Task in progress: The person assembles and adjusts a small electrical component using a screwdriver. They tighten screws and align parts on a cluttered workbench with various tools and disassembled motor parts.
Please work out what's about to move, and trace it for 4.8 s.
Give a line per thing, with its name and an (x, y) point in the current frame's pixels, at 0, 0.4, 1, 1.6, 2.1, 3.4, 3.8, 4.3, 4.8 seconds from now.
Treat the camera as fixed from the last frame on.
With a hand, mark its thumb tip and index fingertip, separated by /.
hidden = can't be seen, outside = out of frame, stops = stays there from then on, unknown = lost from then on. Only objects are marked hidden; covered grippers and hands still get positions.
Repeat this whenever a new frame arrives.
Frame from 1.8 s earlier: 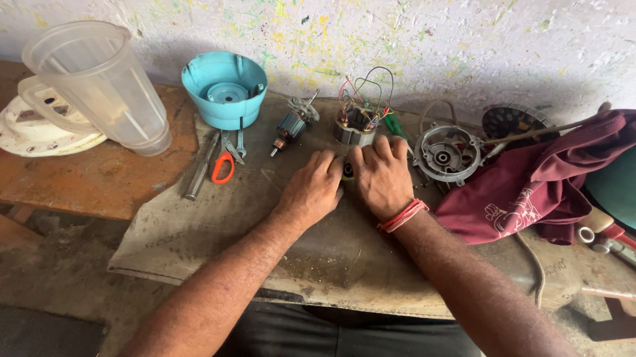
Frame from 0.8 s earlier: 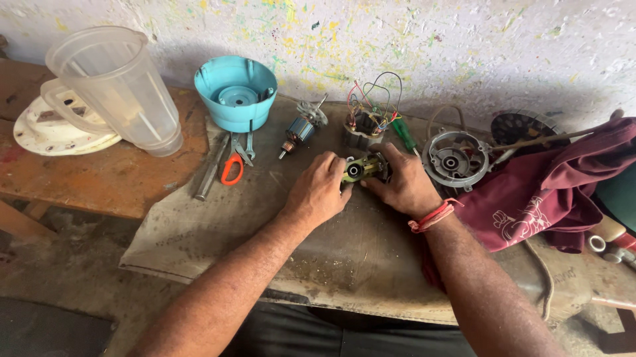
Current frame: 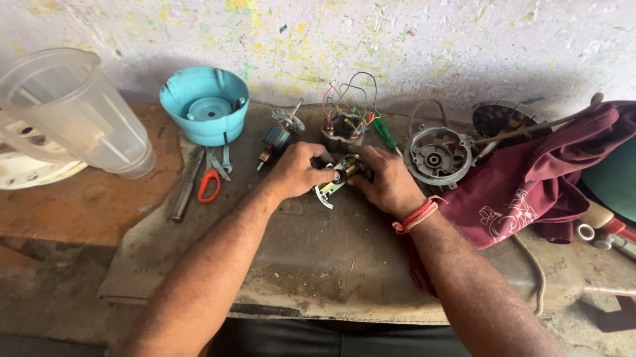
green-handled screwdriver: (392, 143) (392, 143) (379, 123) (415, 98) (406, 113) (395, 183) (396, 183) (400, 180) (402, 181)
right hand: (351, 182)/(351, 146) (401, 119)/(408, 110) (384, 129)/(389, 117) (420, 98)/(438, 68) (409, 117)/(415, 93) (397, 188)/(433, 187) (398, 189)/(434, 187) (416, 185)/(436, 172) (421, 184)/(439, 165)

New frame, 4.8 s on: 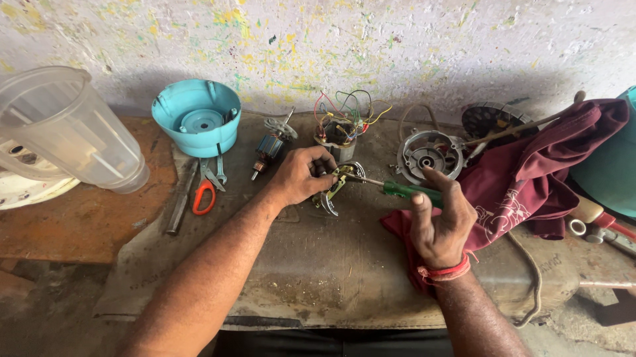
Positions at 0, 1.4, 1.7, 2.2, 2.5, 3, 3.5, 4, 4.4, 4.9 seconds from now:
metal motor end bracket with yellow-green brush holder: (337, 183) (336, 183) (337, 183) (336, 184) (336, 183) (336, 182) (337, 183) (337, 183) (336, 182) (325, 172)
green-handled screwdriver: (393, 187) (387, 188) (389, 187) (389, 189) (389, 187) (389, 186) (390, 187) (389, 192) (432, 164) (376, 185)
left hand: (333, 180)/(332, 170) (333, 181)/(331, 170) (332, 181)/(331, 170) (333, 182)/(331, 170) (333, 181)/(331, 169) (334, 180)/(332, 169) (333, 181)/(332, 170) (333, 180)/(330, 170) (330, 178)/(328, 164) (320, 169)/(318, 157)
right hand: (411, 189)/(428, 169) (405, 196)/(428, 172) (407, 194)/(429, 171) (410, 187)/(430, 169) (410, 187)/(430, 170) (407, 193)/(426, 174) (408, 187)/(432, 169) (398, 197)/(420, 177) (444, 183)/(447, 178) (386, 204)/(379, 186)

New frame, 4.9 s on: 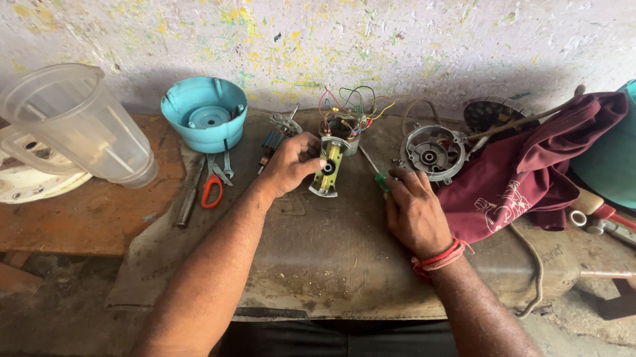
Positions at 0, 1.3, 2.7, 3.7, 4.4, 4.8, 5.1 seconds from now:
metal motor end bracket with yellow-green brush holder: (329, 167) (336, 168) (341, 176) (339, 175) stops
left hand: (324, 164)/(322, 152) (336, 190)/(335, 161) stops
right hand: (389, 196)/(383, 179) (368, 189)/(380, 157) (409, 190)/(393, 175) (359, 176)/(357, 169) (352, 176)/(352, 169) stops

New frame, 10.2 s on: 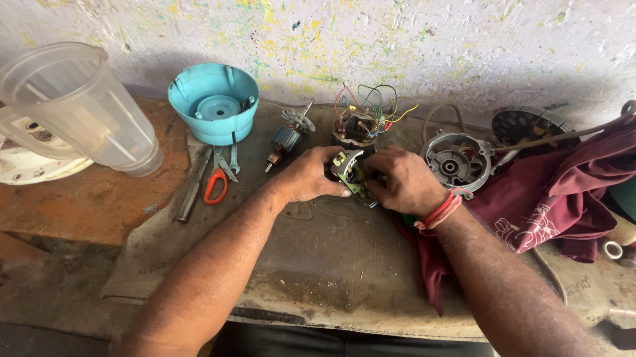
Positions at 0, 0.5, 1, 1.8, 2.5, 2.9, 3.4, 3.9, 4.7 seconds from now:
green-handled screwdriver: (407, 219) (407, 219) (407, 219) (407, 219) (398, 192) (425, 194) (423, 201) (423, 203) (420, 206)
right hand: (371, 184)/(368, 172) (370, 182)/(370, 173) (367, 183)/(370, 176) (378, 164)/(385, 163) (403, 202)/(413, 189) (443, 204)/(457, 197) (449, 207)/(453, 200) (449, 207)/(453, 201) (445, 208)/(462, 189)

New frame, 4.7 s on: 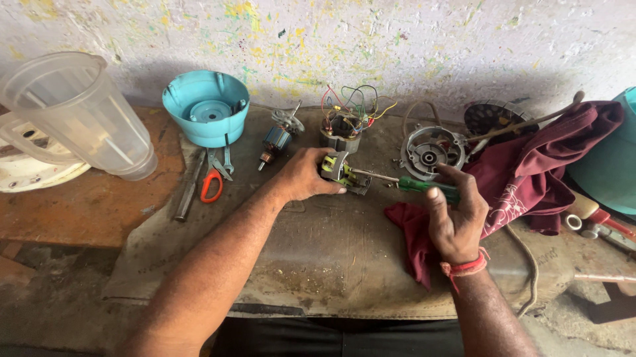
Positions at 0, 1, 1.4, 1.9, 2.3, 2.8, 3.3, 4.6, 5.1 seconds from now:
green-handled screwdriver: (405, 183) (407, 181) (405, 182) (402, 183) (408, 185) (408, 184) (407, 184) (405, 154) (407, 152)
right hand: (428, 188)/(441, 170) (431, 187)/(446, 166) (423, 183)/(438, 172) (425, 183)/(435, 169) (427, 195)/(441, 187) (424, 197)/(439, 188) (425, 199)/(437, 186) (424, 152)/(425, 133) (429, 151)/(429, 136)

